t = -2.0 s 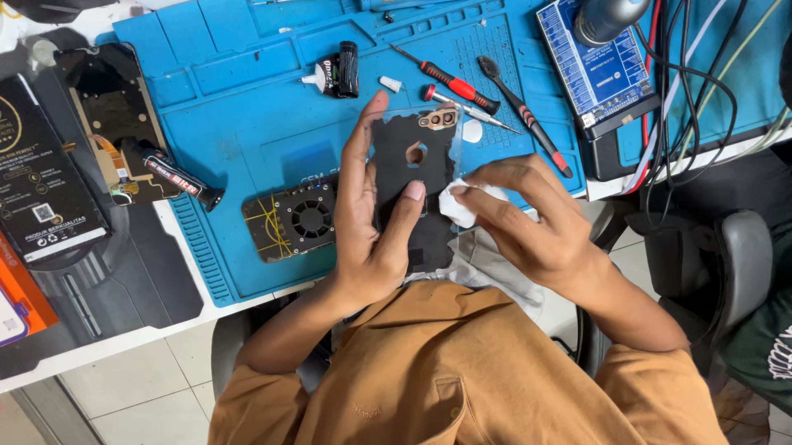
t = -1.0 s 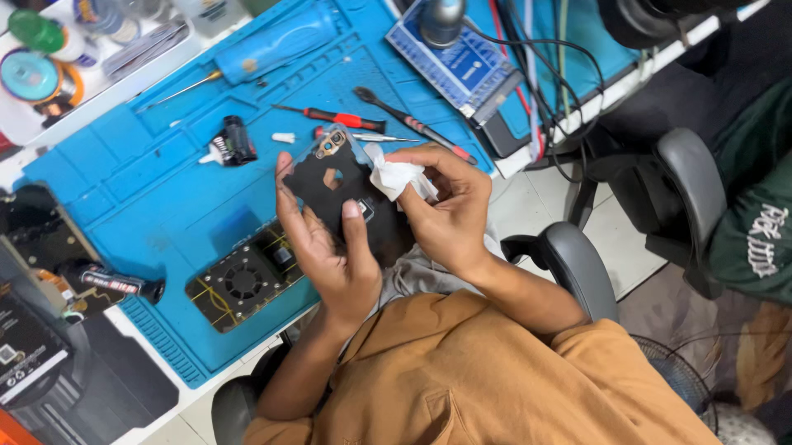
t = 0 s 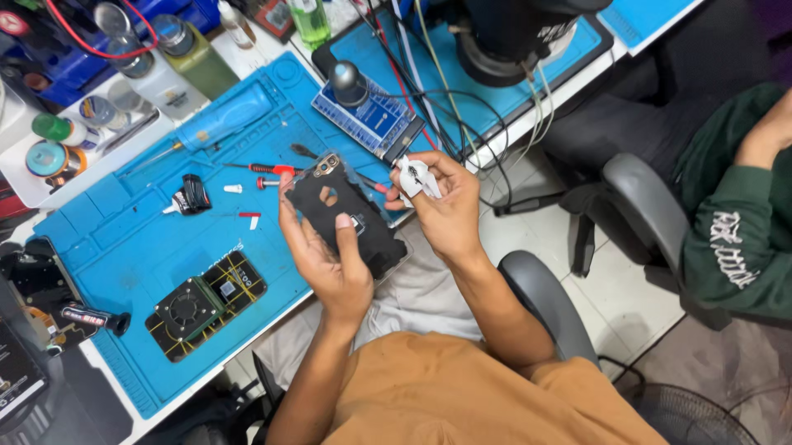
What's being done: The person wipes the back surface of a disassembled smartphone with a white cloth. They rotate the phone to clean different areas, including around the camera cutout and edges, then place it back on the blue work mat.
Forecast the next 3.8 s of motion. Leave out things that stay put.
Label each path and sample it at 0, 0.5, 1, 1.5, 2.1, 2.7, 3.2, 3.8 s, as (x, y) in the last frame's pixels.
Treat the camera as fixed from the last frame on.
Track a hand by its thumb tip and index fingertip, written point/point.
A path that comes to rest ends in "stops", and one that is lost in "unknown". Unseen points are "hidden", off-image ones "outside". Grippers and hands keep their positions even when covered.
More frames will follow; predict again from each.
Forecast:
black phone back cover: (345, 219) (331, 206) (301, 209) (305, 208) (295, 204) (307, 206) (303, 206) (268, 208)
white cloth: (417, 178) (386, 181) (355, 140) (310, 155) (336, 185) (341, 178) (372, 206) (367, 197)
left hand: (343, 217)/(283, 179) (329, 201)/(276, 164) (302, 207)/(250, 175) (303, 210)/(256, 180) (298, 207)/(248, 180) (305, 206)/(256, 178) (300, 204)/(250, 177) (267, 211)/(211, 194)
right hand: (399, 175)/(399, 162) (366, 184)/(367, 163) (350, 165)/(343, 112) (307, 155)/(285, 136) (334, 178)/(316, 167) (348, 184)/(314, 175) (382, 217)/(342, 212) (367, 203)/(336, 196)

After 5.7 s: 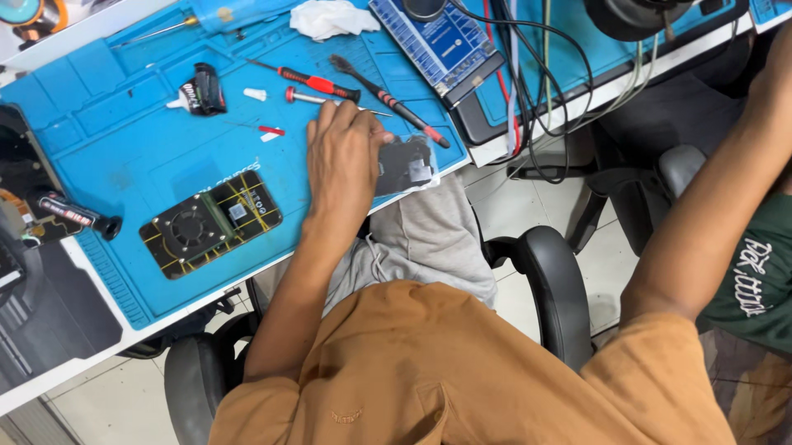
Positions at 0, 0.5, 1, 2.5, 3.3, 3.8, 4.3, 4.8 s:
black phone back cover: (390, 168) (383, 148) (381, 151) (377, 162) stops
crumpled silver glue tube: hidden hidden (665, 148) (437, 120) (416, 131) (414, 130) stops
white glue cap: hidden hidden hidden (404, 112) (382, 128) (381, 126) stops
small red needle tool: (270, 130) (270, 130) (270, 130) (270, 130) (289, 118) hidden hidden hidden
left hand: (389, 135)/(378, 133) (358, 109)/(358, 105) (376, 196)/(321, 116) (311, 187)/(312, 154) (353, 135)/(338, 134) (351, 138)/(336, 132) (354, 139)/(338, 129) (354, 138)/(331, 123)

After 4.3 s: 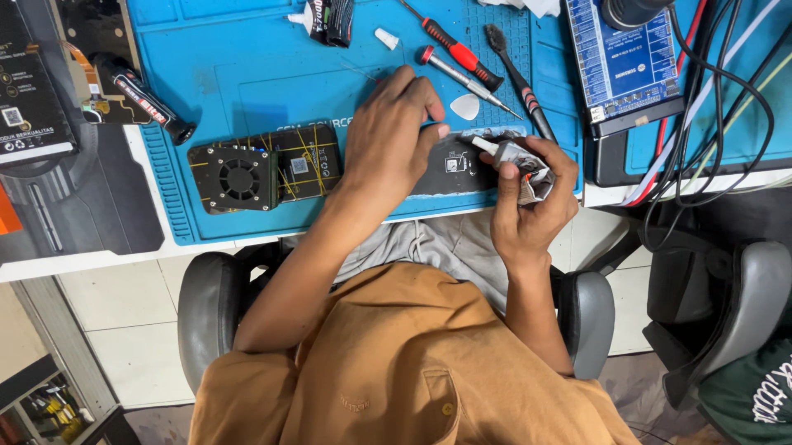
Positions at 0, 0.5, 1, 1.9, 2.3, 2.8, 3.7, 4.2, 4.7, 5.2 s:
crumpled silver glue tube: (520, 166) (516, 167) (515, 170) (522, 167) (527, 170) (456, 208) (445, 214) (453, 201) (511, 197) (464, 174)
white glue cap: (484, 145) (479, 148) (479, 149) (484, 147) (488, 155) (424, 200) (411, 219) (405, 202) (399, 184) (367, 112)
left hand: (442, 130)/(431, 115) (442, 128)/(426, 105) (436, 132)/(423, 108) (427, 126)/(420, 104) (414, 123)/(413, 117) (418, 203)/(406, 191) (402, 200)/(396, 231) (411, 222)/(414, 190) (392, 165)/(375, 182) (425, 169)/(413, 112)
right hand: (505, 144)/(536, 120) (498, 141)/(530, 116) (500, 154)/(532, 129) (506, 160)/(536, 137) (503, 169)/(529, 152) (440, 212)/(450, 192) (432, 222)/(436, 198) (462, 222)/(494, 189) (493, 212)/(539, 192) (483, 191)/(484, 160)

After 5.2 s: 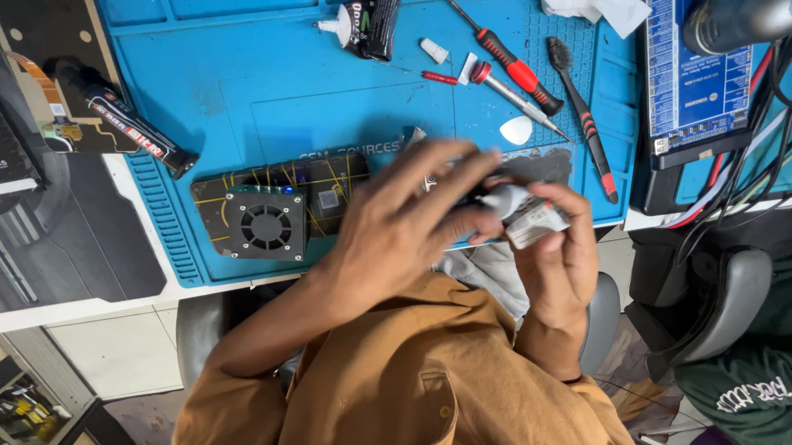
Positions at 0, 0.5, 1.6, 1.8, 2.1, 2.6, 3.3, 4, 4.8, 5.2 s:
crumpled silver glue tube: (522, 213) (502, 235) (473, 191) (471, 193) stops
left hand: (492, 218)/(485, 153) (485, 247)/(487, 208) (470, 252)/(461, 248) stops
right hand: (551, 241)/(541, 194) (488, 251)/(532, 190) (466, 189)/(478, 167) (464, 193)/(474, 169) (463, 194)/(475, 172) (473, 208)/(475, 178) (469, 207)/(474, 178) (466, 201)/(476, 178) stops

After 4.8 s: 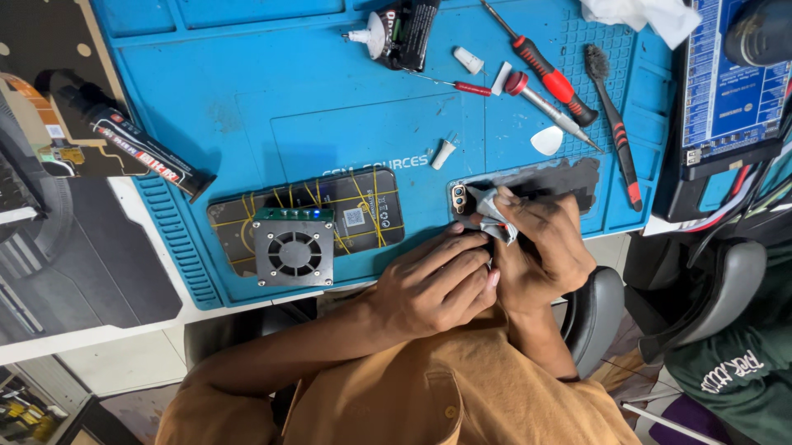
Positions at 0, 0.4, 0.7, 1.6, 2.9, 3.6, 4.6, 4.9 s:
crumpled silver glue tube: (493, 213) (491, 212) (509, 211) (496, 214) (516, 212) (547, 212) (557, 205) (544, 212)
right hand: (491, 214)/(506, 194) (490, 214)/(503, 196) (503, 214)/(519, 192) (486, 214)/(509, 206) (504, 209)/(527, 207) (528, 207)/(559, 206) (550, 228)/(575, 169) (544, 213)/(567, 177)

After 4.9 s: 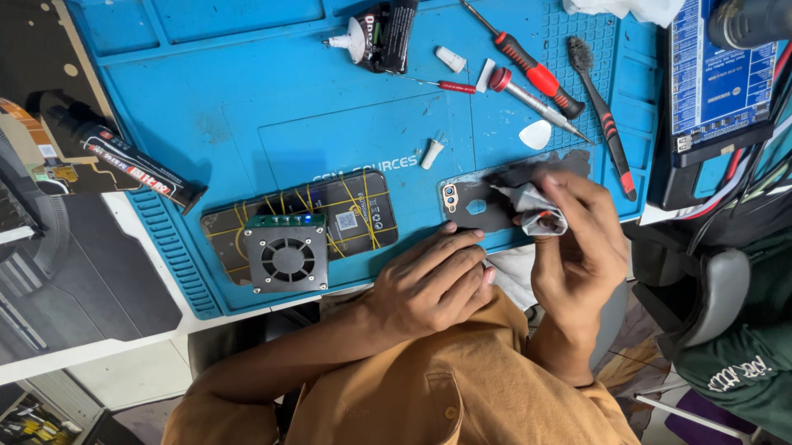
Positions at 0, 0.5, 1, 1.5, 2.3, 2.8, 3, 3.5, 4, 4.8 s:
crumpled silver glue tube: (536, 208) (531, 202) (519, 204) (523, 202) (520, 204) (521, 203) (543, 197) (542, 200) (570, 199) (538, 193)
right hand: (537, 209)/(557, 172) (541, 211)/(536, 175) (534, 219)/(522, 181) (538, 215)/(528, 178) (537, 214)/(528, 181) (536, 218)/(528, 183) (553, 209)/(550, 172) (552, 215)/(549, 175) (570, 211)/(589, 180) (544, 190)/(545, 170)

